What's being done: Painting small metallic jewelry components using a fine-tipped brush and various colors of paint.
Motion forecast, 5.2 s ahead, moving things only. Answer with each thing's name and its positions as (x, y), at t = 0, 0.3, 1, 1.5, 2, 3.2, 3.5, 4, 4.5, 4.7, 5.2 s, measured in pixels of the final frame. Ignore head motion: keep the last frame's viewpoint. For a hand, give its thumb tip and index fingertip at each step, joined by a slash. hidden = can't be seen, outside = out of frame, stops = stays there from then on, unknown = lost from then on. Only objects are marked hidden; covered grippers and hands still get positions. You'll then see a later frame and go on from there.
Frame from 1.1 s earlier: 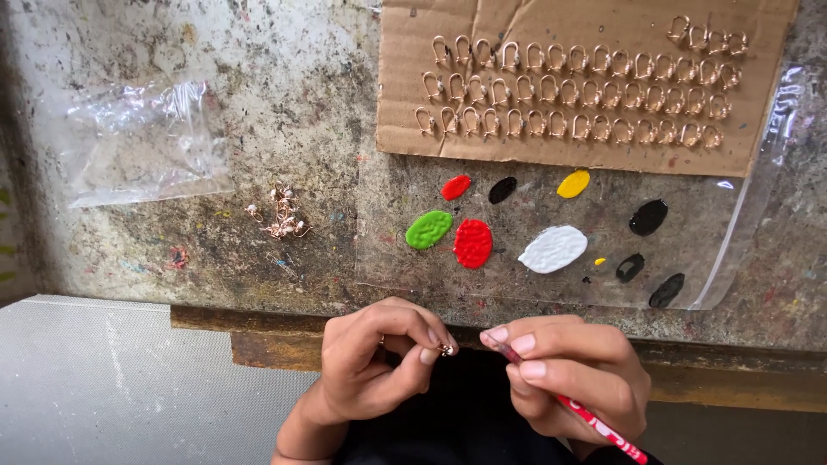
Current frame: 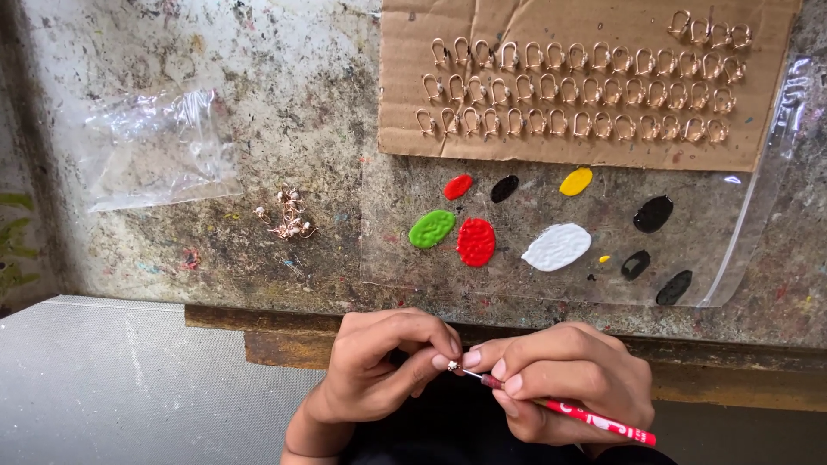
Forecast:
left hand: (448, 353)/(449, 349) (448, 350)/(449, 349) (447, 352)/(449, 349) (448, 351)/(449, 349) (446, 350)/(448, 349) (445, 352)/(449, 349) (443, 353)/(445, 347) (447, 364)/(437, 360) (458, 381)/(441, 366) (454, 371)/(451, 369) (448, 362)/(447, 360)
right hand: (498, 394)/(509, 392) (495, 390)/(507, 384) (494, 389)/(504, 385) (494, 393)/(505, 386) (492, 395)/(505, 387) (493, 394)/(504, 385) (496, 400)/(505, 393) (512, 397)/(523, 391) (515, 399)/(525, 390) (517, 401)/(528, 392) (507, 399)/(518, 393)

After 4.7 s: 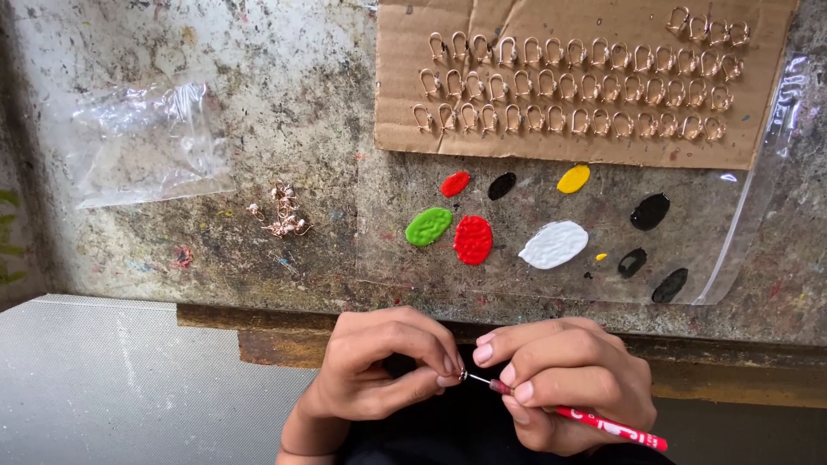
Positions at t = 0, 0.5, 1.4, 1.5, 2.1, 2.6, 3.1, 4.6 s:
red fine-tipped paintbrush: (569, 412) (563, 410) (551, 403) (551, 404) (550, 405) (549, 405) (549, 406) (586, 421)
left hand: (452, 370)/(448, 368) (446, 361)/(445, 359) (444, 351)/(445, 351) (444, 351)/(446, 352) (444, 352)/(445, 350) (444, 351)/(445, 352) (444, 352)/(445, 353) (446, 351)/(446, 346)
right hand: (515, 400)/(526, 391) (505, 398)/(516, 392) (494, 393)/(504, 389) (494, 395)/(502, 390) (492, 398)/(503, 390) (492, 397)/(502, 390) (492, 398)/(501, 392) (549, 389)/(560, 400)

